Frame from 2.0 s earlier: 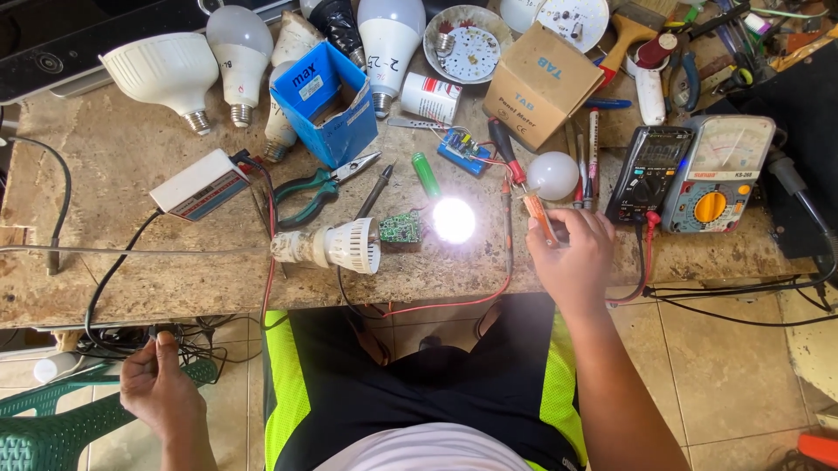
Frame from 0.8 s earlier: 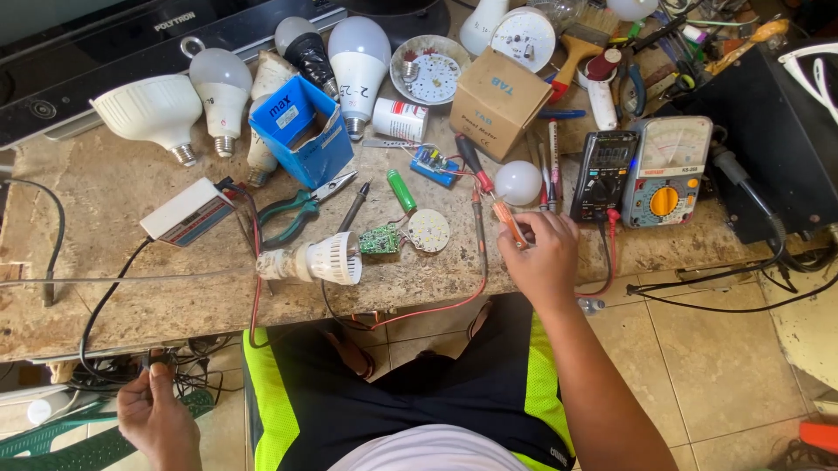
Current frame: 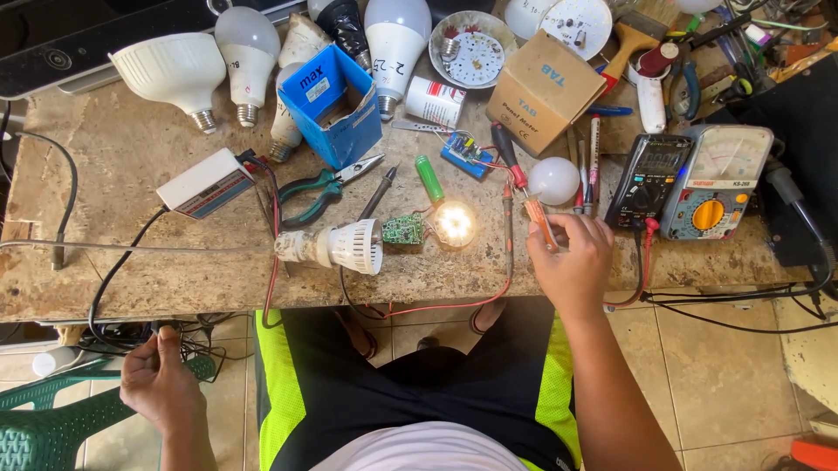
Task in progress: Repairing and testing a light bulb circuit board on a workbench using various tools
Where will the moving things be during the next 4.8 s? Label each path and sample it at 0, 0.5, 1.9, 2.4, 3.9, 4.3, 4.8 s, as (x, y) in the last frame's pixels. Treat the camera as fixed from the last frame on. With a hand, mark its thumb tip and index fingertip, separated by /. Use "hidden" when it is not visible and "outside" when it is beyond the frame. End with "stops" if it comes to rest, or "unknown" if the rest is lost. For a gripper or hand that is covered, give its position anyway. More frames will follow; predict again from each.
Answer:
black power plug: (165, 331) (169, 340) (317, 283) (316, 286) (354, 306) (380, 288) (402, 329)
green cylindrical battery: (428, 179) (428, 179) (428, 179) (412, 194) (438, 304) (435, 292) (419, 289)
green and yellow circuit board: (402, 232) (402, 232) (385, 259) (388, 247) stops
left hand: (169, 329)/(163, 337) (172, 353)/(161, 356) (305, 278)/(302, 275) (326, 277)/(308, 275) (353, 294)/(334, 292) (364, 278)/(363, 278) (419, 299)/(392, 320)
right hand: (537, 227)/(545, 226) (536, 229)/(545, 220) (403, 278)/(405, 246) (409, 210)/(412, 181) (447, 328)/(437, 327) (443, 320)/(428, 314) (428, 327)/(416, 317)

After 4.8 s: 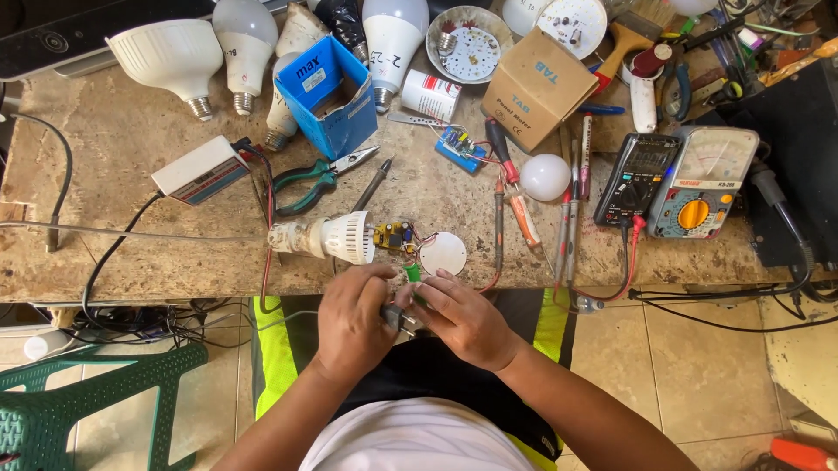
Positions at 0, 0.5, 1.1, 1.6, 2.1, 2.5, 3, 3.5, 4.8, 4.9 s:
black power plug: (394, 315) (405, 300) (410, 314) (412, 315) (418, 311) (417, 306) (414, 309) (405, 323) (400, 284) (399, 284)
round LED disc: (443, 254) (439, 252) (439, 237) (448, 224) (439, 214) (455, 203) (449, 204) (451, 200) (445, 193) (445, 193)
green and yellow circuit board: (393, 235) (393, 235) (393, 235) (393, 235) (393, 235) (393, 235) (393, 235) (393, 235) (378, 212) (378, 212)
left hand: (412, 287)/(385, 306) (432, 281)/(401, 294) (418, 283)/(403, 295) (425, 278)/(407, 285) (415, 279)/(408, 279) (411, 277)/(407, 276) (417, 277)/(404, 283) (389, 290)/(393, 294) (390, 277)/(386, 260) (391, 275)/(386, 260)
right hand: (420, 314)/(409, 304) (450, 296)/(440, 287) (444, 258)/(443, 244) (439, 216)/(433, 209) (438, 238)/(439, 199) (433, 209)/(463, 211) (449, 225)/(454, 193) (417, 254)/(407, 224) (410, 234)/(415, 230) (407, 229)/(414, 230)

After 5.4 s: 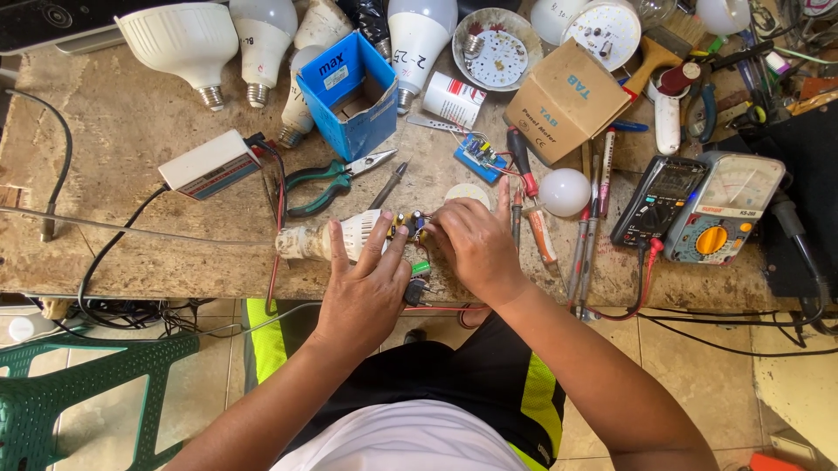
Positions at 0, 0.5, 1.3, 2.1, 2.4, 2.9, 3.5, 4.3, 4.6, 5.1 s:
black power plug: (415, 292) (414, 292) (413, 290) (419, 286) (420, 286) (422, 285) (444, 260) (431, 236) stops
round LED disc: (466, 199) (464, 195) hidden (471, 230) (461, 231) (462, 234) (469, 237) (470, 217) (475, 211) (484, 213)
white vented bulb housing with socket: (342, 237) (341, 238) (340, 239) (340, 238) (340, 239) (340, 239) (335, 241) (321, 234) stops
left hand: (405, 282)/(403, 266) (406, 283)/(402, 267) (402, 279)/(401, 264) (406, 276)/(412, 258) (408, 282)/(409, 262) (409, 281)/(410, 260) (424, 247)/(429, 239) (411, 230)/(425, 224) (414, 231)/(427, 228) (416, 241)/(430, 228)
right hand: (426, 224)/(435, 223) (425, 217)/(431, 217) (437, 223)/(435, 208) (458, 249)/(451, 212) (463, 251)/(454, 214) (457, 267)/(455, 210) (459, 255)/(453, 210) (458, 243)/(462, 198) (463, 230)/(469, 202) (471, 234)/(478, 205)

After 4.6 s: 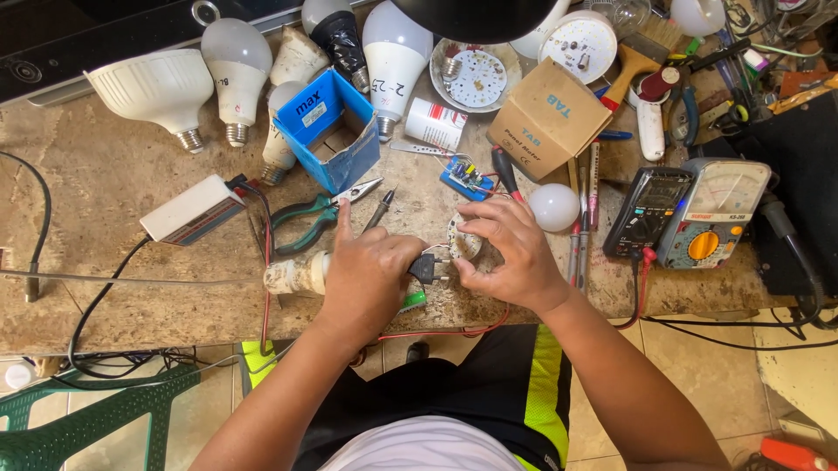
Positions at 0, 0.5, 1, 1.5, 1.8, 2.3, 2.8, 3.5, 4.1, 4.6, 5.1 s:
black power plug: (423, 268) (420, 268) (407, 269) (403, 258) (405, 262) (394, 272) (377, 266) (298, 317) (311, 303) (231, 358) (134, 404)
white vented bulb housing with socket: (312, 273) (311, 275) (302, 278) (297, 277) (297, 276) (290, 278) (284, 278) (332, 282) (335, 266) (331, 278) (331, 278)
left hand: (404, 261)/(418, 257) (407, 270)/(421, 256) (396, 278)/(400, 261) (388, 271)/(390, 261) (384, 268)/(391, 265) (383, 282)/(383, 267) (393, 247)/(374, 270) (291, 308)/(287, 310) (293, 301)/(299, 294) (284, 328)/(234, 359) (144, 394)/(152, 397)
right hand: (454, 257)/(457, 230) (462, 259)/(467, 231) (460, 261)/(460, 234) (424, 250)/(420, 241) (428, 239)/(423, 237) (434, 269)/(432, 261) (409, 311)/(409, 290) (410, 311)/(413, 290) (416, 310)/(418, 281) (468, 285)/(472, 273) (593, 266)/(596, 255)

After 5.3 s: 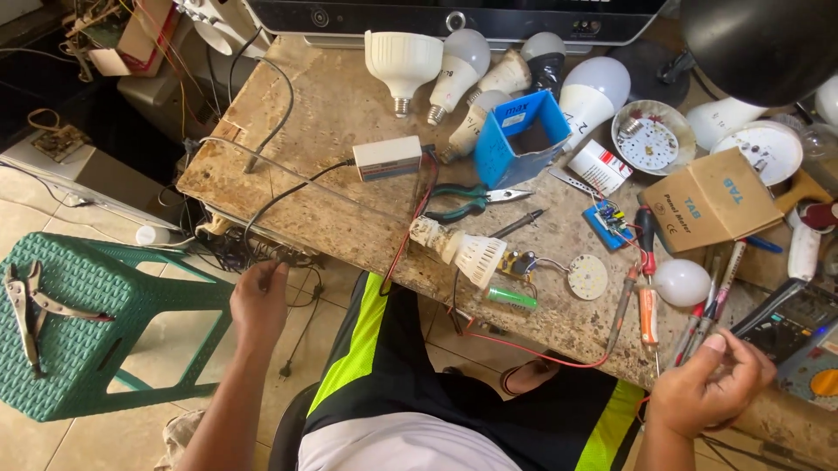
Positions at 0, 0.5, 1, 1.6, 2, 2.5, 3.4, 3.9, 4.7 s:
black power plug: (266, 272) (285, 254) (266, 256) (277, 252) (280, 249) (279, 251) (278, 252) stops
left hand: (281, 267)/(282, 268) (286, 259)/(282, 264) (270, 252)/(262, 262) (275, 256)/(269, 259) (281, 251)/(272, 260) (277, 252)/(272, 262) (277, 256)/(271, 259) stops
right hand: (717, 340)/(720, 334) (713, 334)/(715, 327) (705, 326)/(710, 321) (704, 331)/(707, 323) (701, 330)/(705, 323) stops

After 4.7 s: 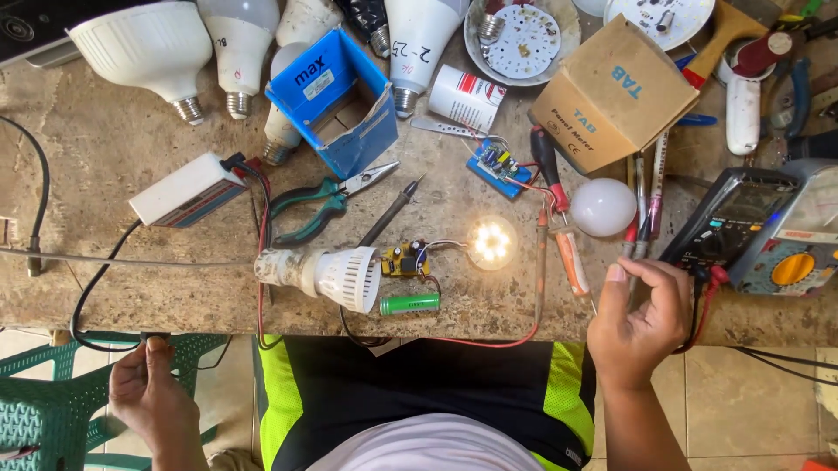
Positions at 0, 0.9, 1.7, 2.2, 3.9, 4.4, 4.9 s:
right hand: (623, 269)/(622, 265) (624, 270)/(622, 265) (622, 272)/(624, 266) (625, 268)/(624, 266) (625, 267)/(623, 263) (641, 268)/(645, 264) (618, 305)/(647, 278)

